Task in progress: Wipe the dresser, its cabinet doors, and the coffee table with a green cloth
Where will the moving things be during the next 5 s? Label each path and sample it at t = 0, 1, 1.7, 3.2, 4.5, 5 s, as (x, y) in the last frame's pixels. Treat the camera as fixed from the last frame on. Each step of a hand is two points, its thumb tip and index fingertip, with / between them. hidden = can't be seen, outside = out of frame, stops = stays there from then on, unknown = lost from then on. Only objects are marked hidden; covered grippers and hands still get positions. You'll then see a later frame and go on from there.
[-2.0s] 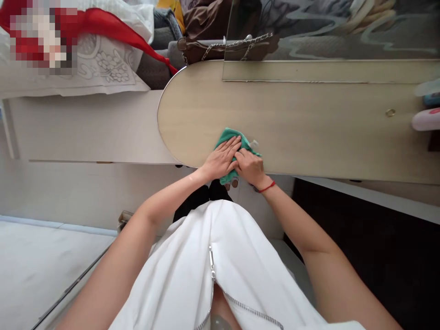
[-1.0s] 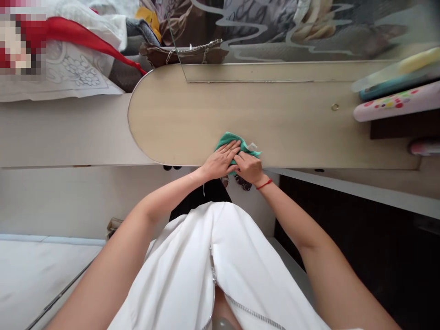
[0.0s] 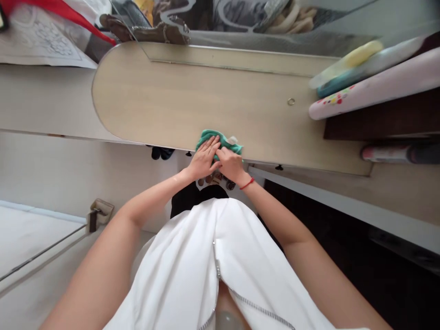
green cloth: (217, 144) (251, 148) (273, 90) (130, 114) (153, 86) (282, 124)
left hand: (222, 163)/(221, 145) (257, 166)/(254, 149) (279, 102)/(280, 89) (137, 129)/(121, 114) (165, 106)/(150, 92) (266, 142)/(275, 127)
right hand: (217, 159)/(215, 157) (247, 162)/(244, 160) (272, 97)/(268, 96) (127, 127)/(118, 120) (155, 107)/(144, 94) (263, 138)/(268, 123)

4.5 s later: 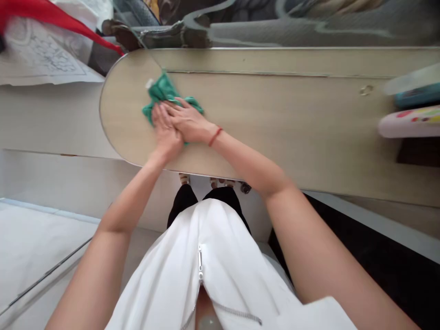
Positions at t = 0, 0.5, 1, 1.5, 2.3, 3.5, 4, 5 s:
green cloth: (167, 101) (339, 144) (128, 76) (155, 151) (302, 149) (323, 147) (284, 158) (269, 155)
left hand: (181, 123)/(163, 106) (315, 168)/(328, 146) (132, 96)/(123, 72) (168, 176)/(152, 154) (286, 179)/(285, 160) (297, 134)/(259, 118) (254, 177)/(262, 169) (268, 162)/(271, 144)
right hand: (171, 127)/(157, 113) (307, 159)/(313, 139) (113, 92)/(115, 79) (158, 172)/(147, 164) (296, 171)/(296, 161) (376, 112)/(433, 113) (310, 179)/(304, 168) (262, 170)/(264, 144)

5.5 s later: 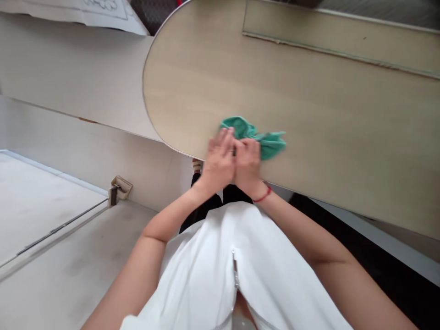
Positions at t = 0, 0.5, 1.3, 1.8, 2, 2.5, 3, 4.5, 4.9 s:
green cloth: (250, 138) (176, 125) outside outside (336, 178) (109, 128) (104, 147) (109, 127) (106, 119)
left hand: (230, 156)/(238, 137) (173, 138)/(159, 117) outside outside (326, 192)/(328, 178) (78, 140)/(70, 126) (90, 142)/(79, 123) (94, 117)/(81, 106) (92, 108)/(90, 99)
right hand: (232, 148)/(228, 142) (162, 134)/(156, 120) outside outside/(419, 214) (328, 184)/(314, 183) (108, 117)/(111, 117) (114, 132)/(102, 132) (109, 131)/(127, 126) (95, 135)/(118, 132)

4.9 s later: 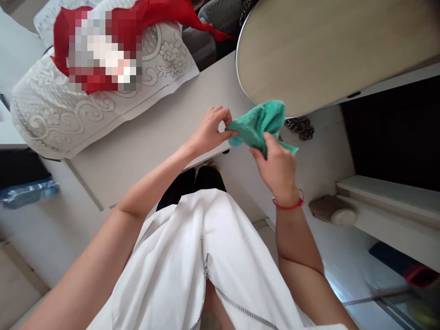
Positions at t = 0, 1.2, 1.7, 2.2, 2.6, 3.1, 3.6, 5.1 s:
green cloth: (260, 126) hidden (235, 95) (201, 104) (119, 148) (101, 174) (96, 158) (108, 215)
left hand: (234, 132)/(228, 127) (153, 189)/(155, 187) (157, 185)/(156, 185) (159, 184)/(159, 187) (144, 196)/(146, 196) (84, 212)/(91, 206) (80, 215)/(89, 209) (100, 217)/(108, 213)

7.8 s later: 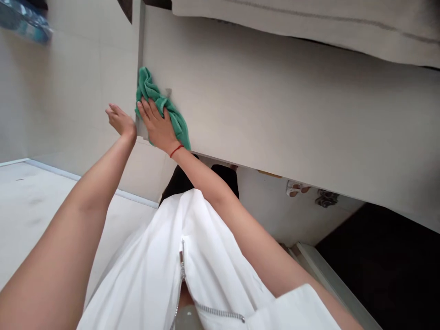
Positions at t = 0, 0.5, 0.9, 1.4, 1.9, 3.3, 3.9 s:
green cloth: (161, 108) (435, 189) (198, 120) (277, 151) (255, 141) (178, 34) (207, 56)
right hand: (154, 123)/(142, 105) (432, 181)/outside (185, 131)/(177, 112) (263, 161)/(251, 149) (254, 155)/(240, 145) (180, 43)/(180, 78) (188, 48)/(195, 58)

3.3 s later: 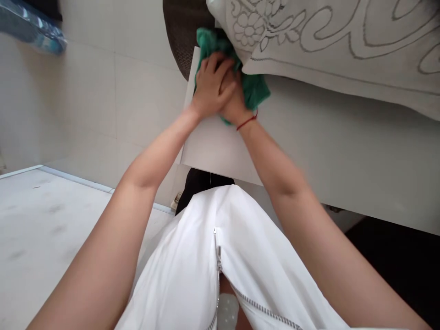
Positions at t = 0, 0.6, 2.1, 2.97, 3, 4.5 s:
green cloth: (232, 75) (256, 93) (291, 172) (326, 172) (337, 163) (431, 151)
left hand: (235, 88)/(231, 67) (287, 80)/(266, 70) (309, 177)/(297, 161) (349, 176)/(337, 157) (359, 167)/(348, 148) (438, 170)/(437, 141)
right hand: (234, 84)/(222, 107) (243, 89)/(240, 91) (286, 181)/(272, 175) (317, 181)/(301, 168) (325, 173)/(309, 159) (398, 166)/(384, 150)

